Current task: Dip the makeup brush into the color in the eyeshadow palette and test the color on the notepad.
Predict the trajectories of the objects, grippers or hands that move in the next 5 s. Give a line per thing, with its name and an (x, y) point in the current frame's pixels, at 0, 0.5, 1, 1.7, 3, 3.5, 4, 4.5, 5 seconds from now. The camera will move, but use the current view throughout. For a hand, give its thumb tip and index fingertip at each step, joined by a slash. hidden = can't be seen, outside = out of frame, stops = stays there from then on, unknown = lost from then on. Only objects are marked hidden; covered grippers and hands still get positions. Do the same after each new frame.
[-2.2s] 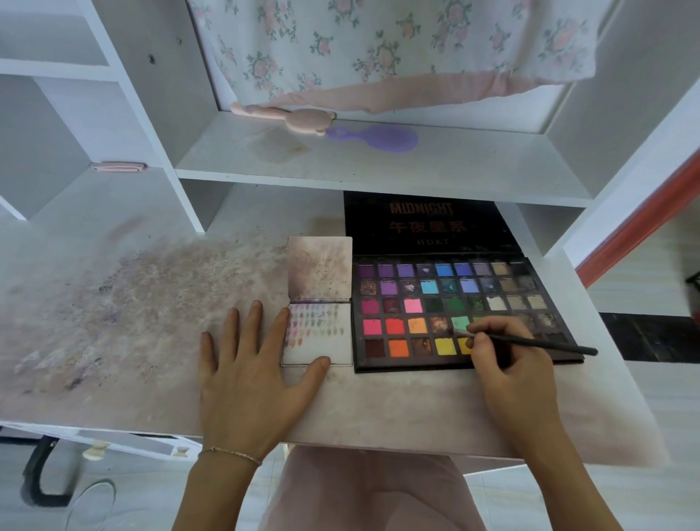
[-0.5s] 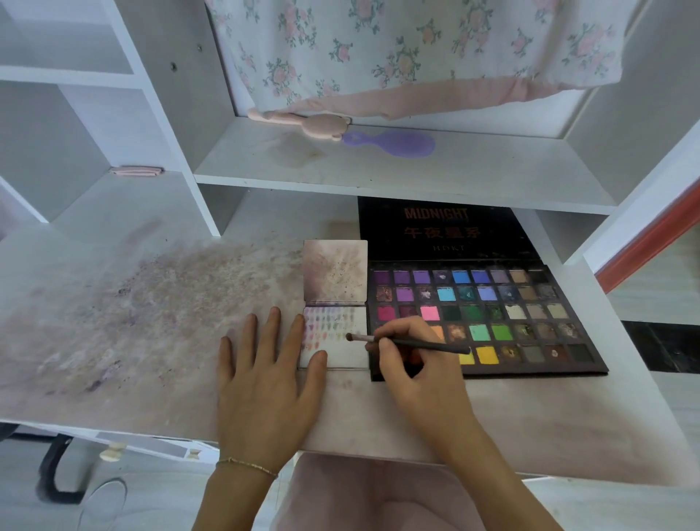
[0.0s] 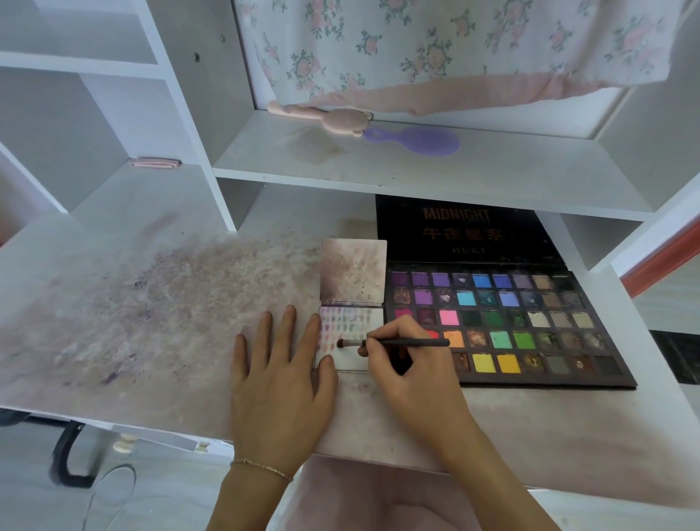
black makeup brush: (395, 343) (393, 342) (393, 344) (410, 335) (594, 363) (593, 362) (526, 356) (402, 339) (397, 340)
right hand: (363, 340)/(367, 344) (363, 342)/(365, 345) (364, 345)/(364, 347) (381, 327)/(373, 322) (534, 354)/(538, 362) (534, 354)/(536, 363) (475, 348)/(484, 346) (368, 336)/(372, 342) (364, 342)/(365, 342)

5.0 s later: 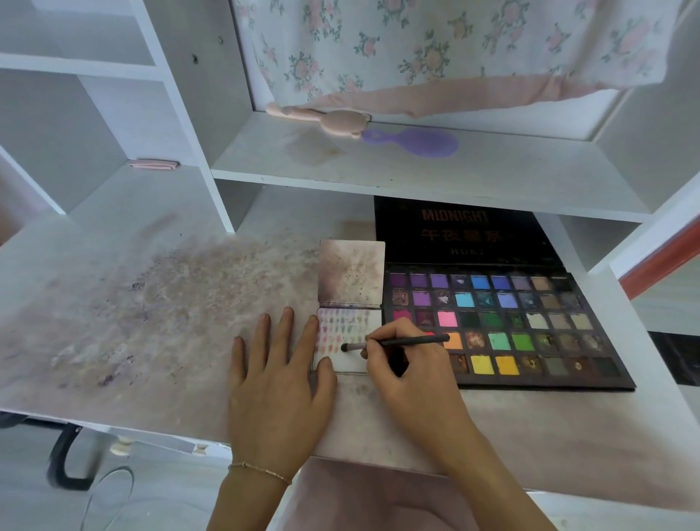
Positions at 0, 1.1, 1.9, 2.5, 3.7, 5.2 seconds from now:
black makeup brush: (395, 342) (396, 345) (419, 338) (559, 369) (607, 357) (406, 338)
left hand: (325, 359)/(312, 315) (325, 357)/(311, 319) (326, 357)/(314, 310) (360, 368)/(305, 317) (371, 370)/(312, 319) (368, 366)/(315, 312)
right hand: (362, 343)/(363, 344) (363, 346)/(365, 351) (384, 329)/(376, 321) (503, 344)/(502, 334) (551, 352)/(544, 351) (371, 337)/(371, 339)

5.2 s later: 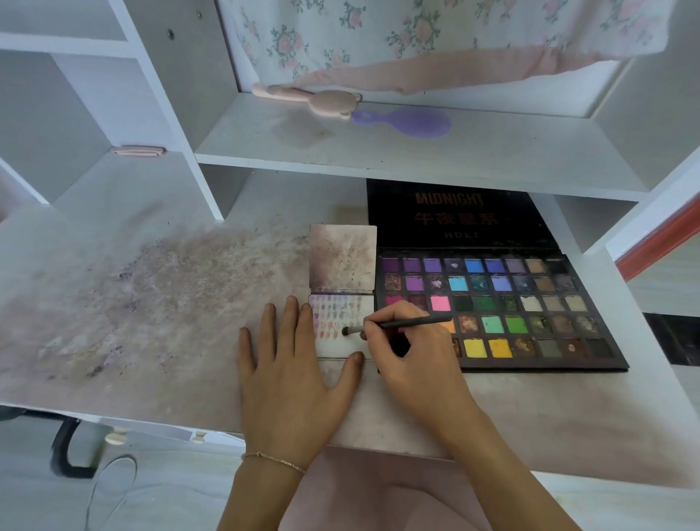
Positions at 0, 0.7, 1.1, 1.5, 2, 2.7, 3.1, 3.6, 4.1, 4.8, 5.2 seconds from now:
black makeup brush: (398, 323) (398, 324) (398, 326) (418, 325) (558, 349) (630, 340) (638, 347) (493, 333) (407, 321) stops
right hand: (363, 323)/(362, 325) (364, 322)/(364, 326) (363, 324)/(363, 327) (382, 316)/(373, 311) (499, 329)/(498, 322) (576, 335)/(576, 337) (577, 335)/(574, 337) (444, 334)/(448, 337) (371, 318)/(375, 321) (369, 323)/(378, 331) (369, 320)/(377, 328)

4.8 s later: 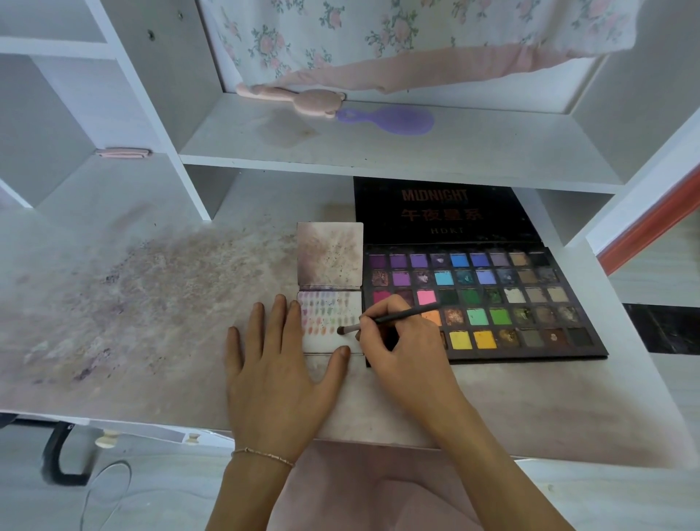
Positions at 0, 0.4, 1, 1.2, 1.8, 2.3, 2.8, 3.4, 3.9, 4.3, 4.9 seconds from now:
black makeup brush: (388, 317) (389, 316) (431, 316) (465, 329) (638, 344) (633, 343) (613, 341) (403, 310) (397, 313) (395, 313) (401, 310)
right hand: (356, 318)/(365, 326) (356, 316)/(363, 323) (392, 305)/(381, 295) (422, 315)/(414, 307) (582, 328)/(581, 326) (583, 330)/(578, 328) (556, 328)/(556, 328) (366, 311)/(371, 319) (363, 316)/(364, 319) (361, 317)/(363, 318) (366, 310)/(366, 313)

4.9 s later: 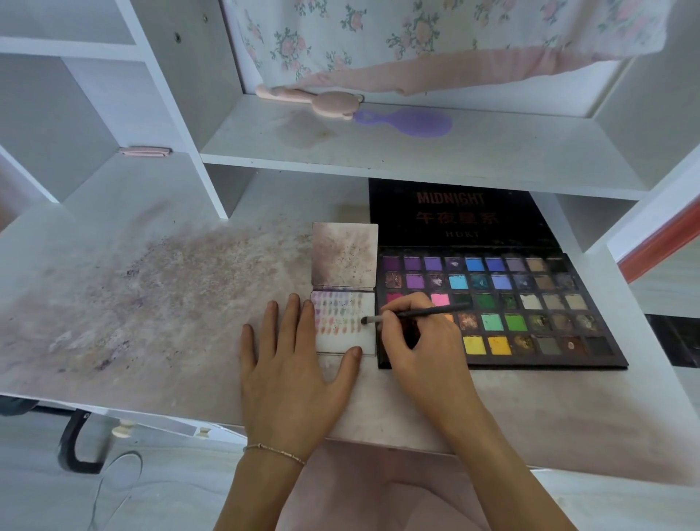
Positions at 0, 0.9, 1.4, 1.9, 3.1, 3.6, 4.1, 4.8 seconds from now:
black makeup brush: (415, 313) (646, 363) (682, 373) (688, 376) (418, 322) (415, 323) (441, 314) (456, 296)
left hand: (357, 347)/(307, 291) (364, 332)/(303, 291) (362, 343)/(304, 296) (360, 344)/(305, 298) (360, 342)/(305, 293) (359, 339)/(305, 289) (359, 339)/(303, 289) (327, 223)/(324, 211)
right hand: (380, 312)/(380, 314) (583, 337)/(585, 328) (627, 349)/(629, 345) (623, 349)/(628, 346) (379, 321)/(378, 322) (381, 323)/(379, 323) (400, 307)/(397, 308) (423, 297)/(413, 307)

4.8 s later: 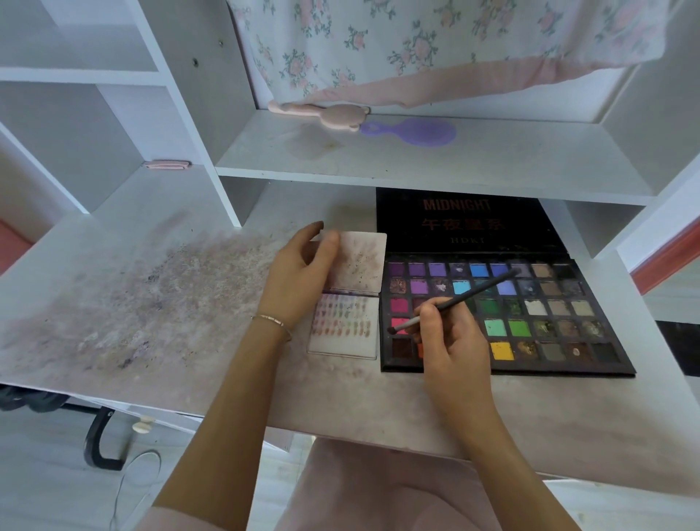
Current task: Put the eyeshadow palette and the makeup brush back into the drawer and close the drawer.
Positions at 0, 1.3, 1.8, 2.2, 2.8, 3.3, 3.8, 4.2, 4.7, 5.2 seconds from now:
black makeup brush: (454, 300) (276, 269) stops
small flip notepad with color swatches: (349, 294) (242, 286) (226, 261) stops
black Midnight eyeshadow palette: (483, 278) (483, 278) (485, 278) (458, 320) (432, 365) (409, 388) (402, 367) (415, 323) (423, 366) (422, 342)
left hand: (332, 230)/(330, 219) (257, 296)/(249, 262) (254, 276)/(244, 245) (313, 323)/(312, 290) (348, 332)/(327, 290) (329, 328)/(313, 291) (287, 271)/(273, 243) (263, 237)/(290, 263) (368, 384)/(365, 346) (391, 407)/(392, 340)
right hand: (423, 301)/(413, 311) (269, 263)/(276, 252) (383, 259)/(398, 233) (338, 323)/(356, 281) (460, 283)/(476, 253) (492, 281)/(494, 271) (493, 241)/(511, 223) (549, 213)/(531, 224) (448, 349)/(433, 320) (421, 403)/(408, 327)

